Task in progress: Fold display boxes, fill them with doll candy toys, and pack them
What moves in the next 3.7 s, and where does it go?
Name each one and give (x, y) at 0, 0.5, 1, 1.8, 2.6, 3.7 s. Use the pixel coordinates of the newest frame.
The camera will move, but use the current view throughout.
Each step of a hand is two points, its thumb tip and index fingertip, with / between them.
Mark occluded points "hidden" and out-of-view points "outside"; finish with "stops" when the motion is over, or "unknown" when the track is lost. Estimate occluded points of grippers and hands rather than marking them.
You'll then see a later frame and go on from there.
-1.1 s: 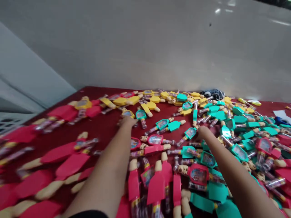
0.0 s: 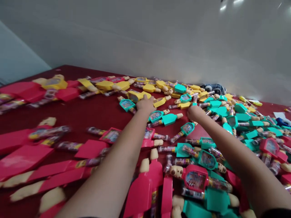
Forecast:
bunch of yellow doll candy toys: (139, 96) (137, 98) (139, 97) (139, 98) (151, 89) (165, 94)
bunch of yellow doll candy toys: hidden hidden hidden (196, 106) (211, 113) (210, 112)
left hand: (156, 107)/(153, 99) (155, 108)/(152, 99) (158, 109)/(152, 99) (165, 107)/(152, 100) (172, 103)/(162, 97) (177, 109)/(179, 101)
right hand: (188, 118)/(189, 115) (185, 112)/(188, 101) (196, 108)/(202, 94) (193, 118)/(190, 116) (206, 125)/(205, 125) (202, 121)/(201, 120)

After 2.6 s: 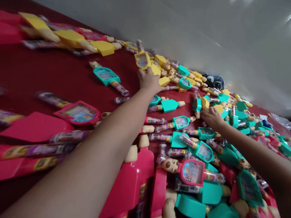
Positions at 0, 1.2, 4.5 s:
bunch of yellow doll candy toys: (147, 63) (163, 75) hidden
left hand: (170, 87)/(158, 78) (174, 96)/(177, 87) unknown
right hand: (204, 117)/(202, 117) (200, 113)/(198, 112) unknown

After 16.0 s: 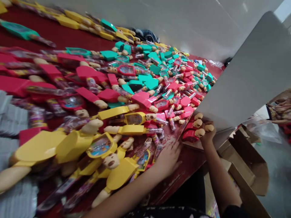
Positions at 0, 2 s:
right hand: (203, 122)/(205, 126) (207, 154)/(202, 151)

